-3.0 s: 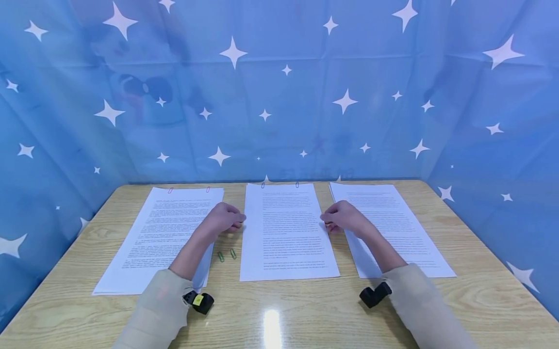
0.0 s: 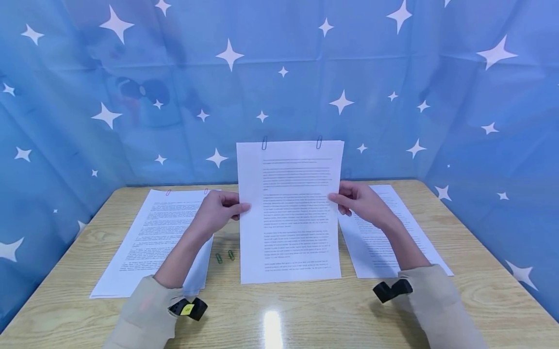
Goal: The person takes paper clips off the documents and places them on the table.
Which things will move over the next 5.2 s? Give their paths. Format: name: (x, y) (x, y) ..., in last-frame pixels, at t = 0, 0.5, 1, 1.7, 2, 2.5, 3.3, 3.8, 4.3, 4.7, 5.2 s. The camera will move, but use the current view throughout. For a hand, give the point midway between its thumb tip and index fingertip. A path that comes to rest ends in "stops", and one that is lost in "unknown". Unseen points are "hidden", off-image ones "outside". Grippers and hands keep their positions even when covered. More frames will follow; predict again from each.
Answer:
printed paper stack: (290, 212) (293, 215) (293, 217) (291, 231) (291, 236) (290, 241) (293, 237) stops
blue paper clip: (264, 144) (269, 147) (266, 148) (256, 167) (251, 177) (248, 184) (242, 180) (242, 189) (229, 209) (226, 227) (222, 243)
blue paper clip: (319, 142) (325, 147) (325, 150) (316, 163) (311, 170) (309, 174) (308, 170) stops
left hand: (256, 207) (259, 209) (254, 194) (247, 174) (250, 175) (255, 182) (247, 176) (248, 184) (235, 203) (231, 221) (227, 240)
right hand: (337, 199) (338, 202) (336, 201) (334, 208) stops

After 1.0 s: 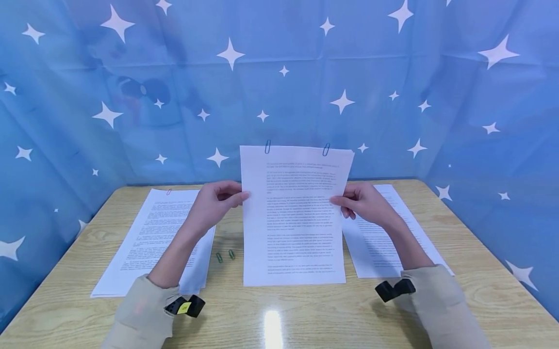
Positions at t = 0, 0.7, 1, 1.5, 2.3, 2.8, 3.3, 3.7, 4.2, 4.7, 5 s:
printed paper stack: (293, 216) (292, 231) (292, 236) (291, 240) (293, 237) stops
blue paper clip: (267, 147) (257, 167) (251, 176) (249, 184) (243, 180) (242, 189) (230, 208) (226, 227) (222, 243) (219, 259) (218, 267)
blue paper clip: (326, 149) (317, 163) (312, 170) (309, 173) (309, 170) stops
left hand: (255, 194) (248, 174) (250, 175) (256, 182) (248, 175) (248, 183) (236, 203) (232, 220) (228, 239) (226, 256) (225, 263)
right hand: (337, 200) (335, 208) (333, 212) stops

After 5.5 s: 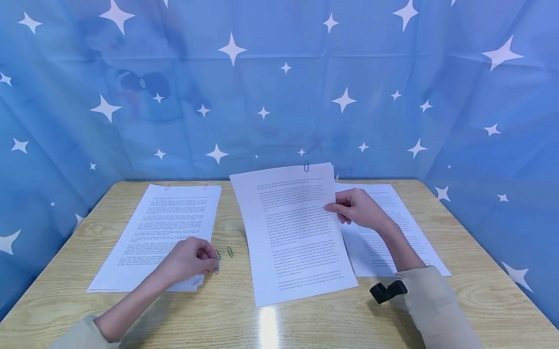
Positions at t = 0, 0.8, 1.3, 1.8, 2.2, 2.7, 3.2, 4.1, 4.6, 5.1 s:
blue paper clip: (307, 166) (306, 166) (307, 166) (307, 165) (306, 166) (305, 169) (301, 172) (300, 179) (300, 177) (296, 175)
left hand: (223, 265) (227, 242) (245, 223) (263, 207) (272, 192) (288, 178) (302, 170) (307, 177) (307, 174) (302, 172)

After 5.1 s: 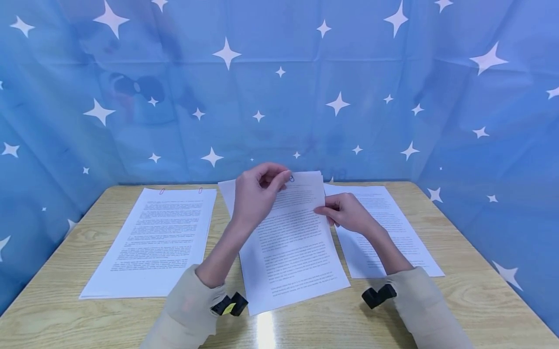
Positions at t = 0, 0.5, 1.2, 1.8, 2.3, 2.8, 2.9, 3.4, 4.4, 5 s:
blue paper clip: (291, 177) (276, 191) (254, 210) (240, 228) (233, 243) (229, 255) (229, 257) (227, 267) stops
left hand: (297, 174) (284, 185) (261, 204) (247, 224) (238, 238) (234, 252) (234, 254) (233, 263) (231, 248) (237, 223)

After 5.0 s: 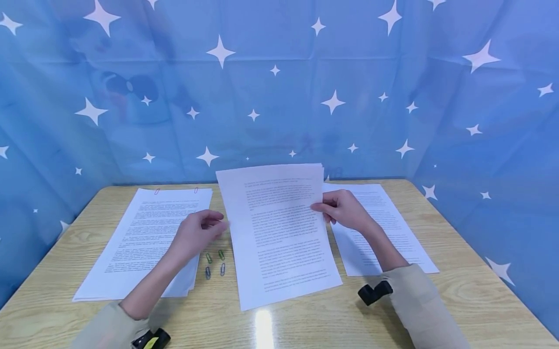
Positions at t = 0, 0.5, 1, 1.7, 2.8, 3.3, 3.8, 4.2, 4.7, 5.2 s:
printed paper stack: (277, 235) (278, 224) (277, 216) (275, 219) (275, 228) stops
left hand: (232, 223) (242, 214) (243, 206) (243, 207) (244, 216) (242, 217) (238, 214) (229, 215) (208, 218) (178, 218)
right hand: (320, 209) (321, 205) (325, 202) (320, 204) (315, 213) (316, 214) (318, 210) (313, 204) (293, 203) (266, 207)

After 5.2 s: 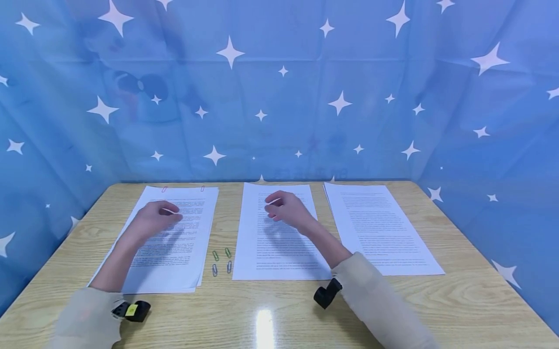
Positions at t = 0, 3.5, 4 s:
left hand: (185, 216) (126, 216) (133, 207)
right hand: (272, 206) (211, 226) (222, 215)

